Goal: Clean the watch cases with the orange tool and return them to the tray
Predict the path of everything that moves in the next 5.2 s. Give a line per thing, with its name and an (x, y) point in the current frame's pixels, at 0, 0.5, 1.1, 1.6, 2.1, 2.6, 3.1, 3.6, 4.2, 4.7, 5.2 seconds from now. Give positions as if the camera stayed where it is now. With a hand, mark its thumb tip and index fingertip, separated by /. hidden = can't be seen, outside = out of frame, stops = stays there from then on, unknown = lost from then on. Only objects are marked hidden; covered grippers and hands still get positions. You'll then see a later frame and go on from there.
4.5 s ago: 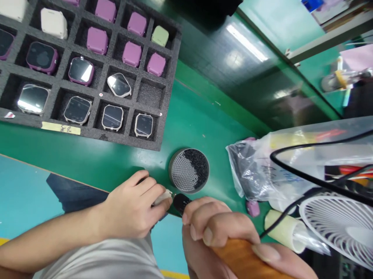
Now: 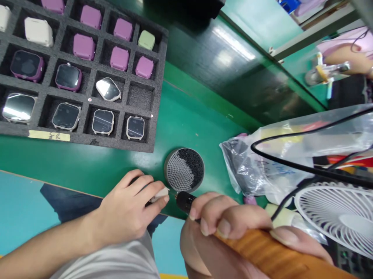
orange electric screwdriver: (271, 256) (271, 253) (257, 262) (284, 259) (312, 256) outside (276, 264) (253, 261) (277, 264) outside outside
white watch case: (160, 194) (160, 193) (159, 194) (155, 194) (158, 192) (158, 194) (159, 195) (158, 194) (144, 192) (138, 93) (137, 96)
purple watch case: (145, 67) (145, 67) (145, 67) (145, 67) (145, 67) (145, 67) (145, 67) (145, 67) (145, 67) (145, 67) (158, 56)
left hand: (157, 204)/(167, 198) (157, 204)/(167, 198) (157, 203)/(166, 198) (148, 206)/(167, 194) (161, 207)/(165, 196) (162, 209)/(166, 199) (161, 209)/(167, 199) (162, 209)/(167, 199) (147, 190)/(169, 185) (131, 96)/(141, 92) unknown
right hand: (298, 269)/(286, 240) (289, 258)/(271, 231) (257, 253)/(250, 235) unknown

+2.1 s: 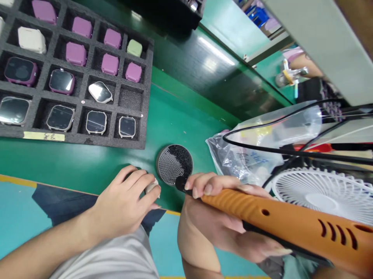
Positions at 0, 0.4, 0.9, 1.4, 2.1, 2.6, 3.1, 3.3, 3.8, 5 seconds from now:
orange electric screwdriver: (267, 215) (256, 233) (240, 223) (225, 225) (246, 229) (289, 238) (349, 251) (321, 233) (312, 232) (274, 247)
white watch case: (152, 187) (152, 189) (152, 189) (152, 188) (137, 186) (129, 96) stops
purple watch case: (133, 72) (133, 72) (133, 72) (133, 72) (133, 72) (133, 72) (145, 63) (151, 58) (152, 187) (153, 192)
left hand: (155, 200)/(158, 190) (155, 202)/(159, 192) (155, 202)/(160, 192) (156, 202)/(160, 192) (141, 183)/(160, 177) (122, 98)/(131, 95) unknown
right hand: (302, 254)/(245, 191) outside/(246, 208) (277, 272)/(232, 202) (228, 221)/(220, 202) (293, 278)/(243, 207) unknown

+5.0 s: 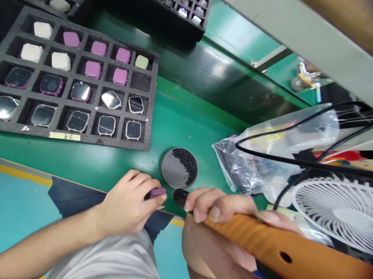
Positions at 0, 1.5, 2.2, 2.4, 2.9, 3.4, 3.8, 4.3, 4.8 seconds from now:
orange electric screwdriver: (271, 245) (287, 230) (280, 220) (282, 221) (281, 223) (290, 238) (259, 241) (238, 225) (221, 220)
left hand: (159, 203)/(166, 196) (159, 206)/(165, 196) (161, 203)/(162, 192) (160, 204)/(162, 193) (161, 204)/(162, 193) (161, 205)/(163, 195) (164, 205)/(164, 195) stops
right hand: outside/(267, 217) outside/(281, 206) (313, 255)/(273, 197) (315, 258)/(273, 198) (315, 264)/(270, 199) outside/(282, 206) (284, 259)/(258, 219) (257, 232)/(239, 206) (214, 237)/(205, 201)

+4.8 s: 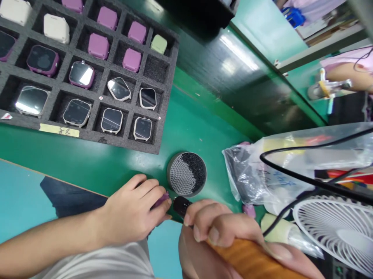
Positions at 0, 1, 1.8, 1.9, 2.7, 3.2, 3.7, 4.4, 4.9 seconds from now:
orange electric screwdriver: (254, 261) outside outside outside (257, 263) (256, 262) (254, 263) (241, 263) hidden
left hand: (170, 215)/(169, 201) (163, 218)/(166, 206) (158, 213)/(169, 207) (158, 213)/(170, 207) (159, 212)/(170, 206) stops
right hand: outside/(228, 228) outside/(328, 253) outside/(347, 269) outside outside/(289, 267) outside/(287, 261) outside/(278, 267) outside/(225, 258) unknown

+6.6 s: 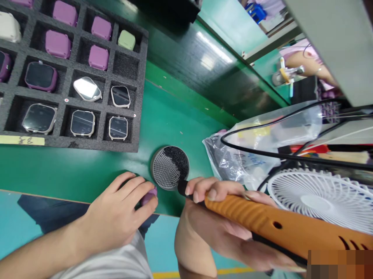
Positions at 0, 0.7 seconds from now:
orange electric screwdriver: (263, 230) (233, 232)
left hand: (143, 207)/(155, 199) (151, 205)/(157, 199)

